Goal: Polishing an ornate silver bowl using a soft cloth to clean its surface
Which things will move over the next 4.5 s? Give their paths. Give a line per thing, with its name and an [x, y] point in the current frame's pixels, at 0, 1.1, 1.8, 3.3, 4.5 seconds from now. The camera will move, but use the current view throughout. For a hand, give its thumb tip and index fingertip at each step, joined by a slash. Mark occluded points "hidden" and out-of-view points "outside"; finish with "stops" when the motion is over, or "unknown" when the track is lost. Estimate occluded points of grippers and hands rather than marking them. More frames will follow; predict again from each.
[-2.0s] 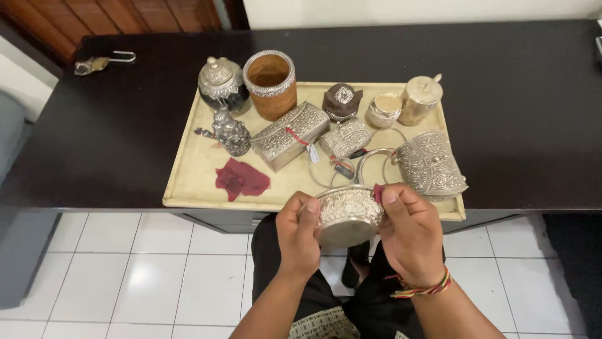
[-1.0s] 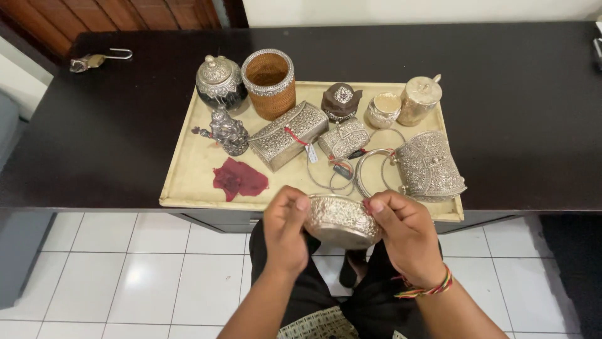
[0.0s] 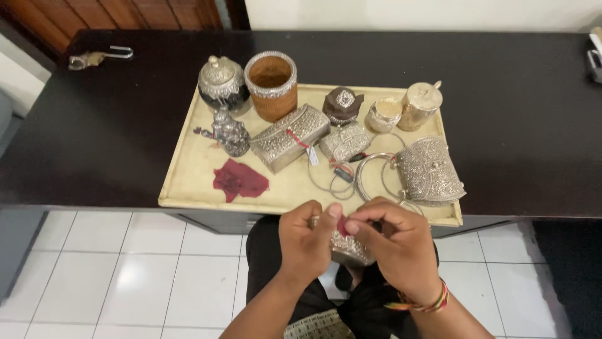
ornate oval silver bowl: [346, 243] [325, 216] [346, 224] [343, 219] [331, 221]
small maroon polishing cloth: [344, 226] [366, 220] [361, 207] [358, 203] [358, 230]
left hand: [334, 204]/[310, 234] [282, 172]/[297, 174] [320, 186]/[312, 211] [341, 189]/[315, 216] [311, 174]/[296, 209]
right hand: [349, 224]/[351, 223] [375, 226]/[371, 227] [368, 210]/[364, 209] [361, 204]/[359, 201] [361, 226]/[358, 228]

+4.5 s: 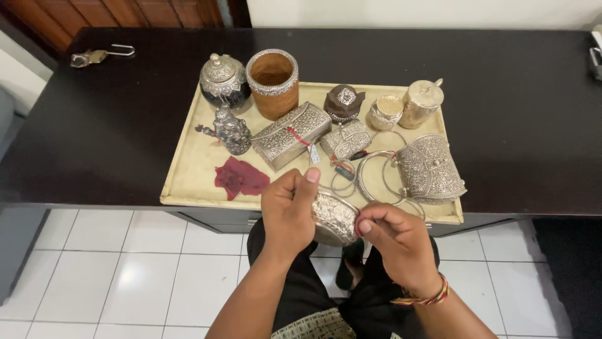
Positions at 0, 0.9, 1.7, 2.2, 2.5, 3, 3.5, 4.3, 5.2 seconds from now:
ornate oval silver bowl: [332, 218] [333, 222] [322, 222] [317, 215] [336, 232] [324, 221] [314, 216] [319, 219] [323, 228]
small maroon polishing cloth: [358, 226] [358, 231] [348, 233] [349, 236] [350, 228] [366, 234] [354, 232] [343, 232] [350, 244]
left hand: [311, 171]/[297, 206] [315, 175]/[296, 209] [306, 170]/[289, 202] [294, 163]/[285, 197] [332, 182]/[310, 212] [297, 165]/[292, 195] [282, 164]/[286, 192] [294, 166]/[304, 188] [296, 175]/[290, 207]
right hand: [361, 222]/[359, 225] [360, 231]/[357, 235] [344, 234]/[345, 240] [344, 243]/[352, 249] [335, 232]/[359, 237] [348, 248]/[361, 193] [376, 231]/[363, 231] [347, 230]/[344, 230] [348, 242]/[352, 249]

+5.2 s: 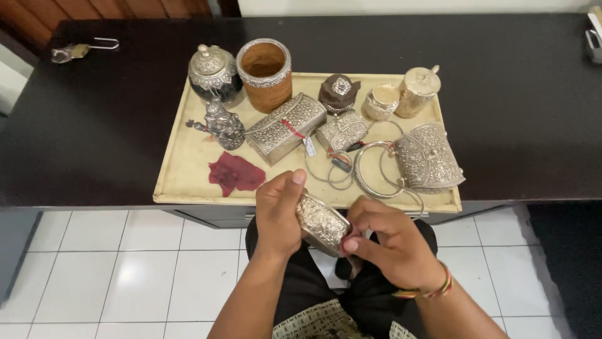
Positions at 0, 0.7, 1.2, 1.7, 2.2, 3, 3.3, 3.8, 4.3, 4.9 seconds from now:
ornate oval silver bowl: [322, 224] [319, 218] [323, 215] [320, 205] [334, 210] [330, 206] [336, 213] [340, 209] [348, 187] [343, 186]
small maroon polishing cloth: [349, 240] [346, 237] [369, 217] [389, 178] [359, 181] [351, 189] [356, 191] [345, 201] [364, 166] [363, 161]
left hand: [292, 171]/[287, 204] [291, 168]/[286, 201] [291, 185]/[290, 183] [337, 231]/[322, 224] [347, 240]/[324, 234] [350, 234]/[339, 221] [356, 236]/[343, 224] [359, 226]/[340, 227] [370, 206]/[343, 218] [365, 204]/[339, 217]
right hand: [348, 238]/[352, 244] [341, 237]/[352, 246] [364, 225]/[370, 236] [392, 180]/[388, 173] [367, 201]/[360, 182] [354, 243]/[352, 198] [358, 231]/[356, 195] [356, 230]/[352, 196] [371, 190]/[366, 168] [370, 183]/[360, 163]

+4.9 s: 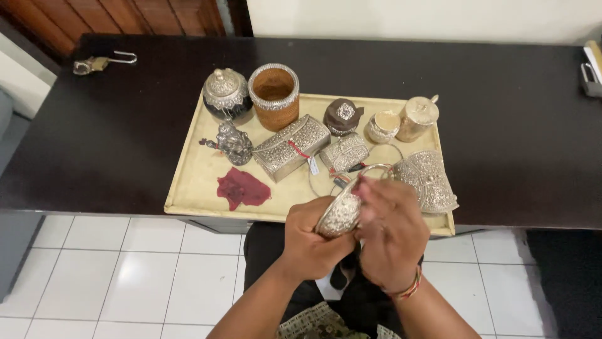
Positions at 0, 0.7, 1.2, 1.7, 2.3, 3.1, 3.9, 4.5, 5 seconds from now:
ornate oval silver bowl: [341, 211] [354, 221] [347, 226] [342, 227] [331, 217] [340, 210] [342, 213] [342, 216] [342, 219]
small maroon polishing cloth: [360, 189] [378, 199] [369, 199] [361, 202] [353, 205] [326, 224] [332, 229] [332, 233] [349, 216]
left hand: [361, 229]/[337, 239] [368, 239]/[342, 251] [364, 241]/[337, 255] [357, 251]/[330, 251] [345, 242]/[331, 246] [348, 237]/[325, 249] [355, 244]/[337, 251] [349, 243]/[328, 256] [347, 244]/[331, 255]
right hand: [366, 211]/[358, 190] [380, 231]/[368, 205] [370, 227]/[365, 200] [377, 199]/[362, 192] [349, 211]/[351, 196] [346, 243]/[339, 215] [346, 251]/[338, 216] [349, 247]/[342, 225] [354, 240]/[354, 210]

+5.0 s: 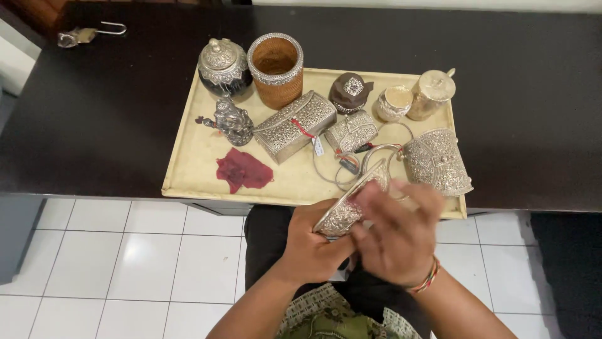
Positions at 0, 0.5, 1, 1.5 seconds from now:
small maroon polishing cloth: [357, 200] [369, 182] [343, 202] [374, 179]
left hand: [354, 228]/[337, 240] [359, 230]/[335, 241] [356, 229]/[348, 233] [356, 227]/[328, 236]
right hand: [362, 225]/[363, 193] [371, 214]/[365, 184] [357, 230]/[355, 191] [369, 225]/[364, 183]

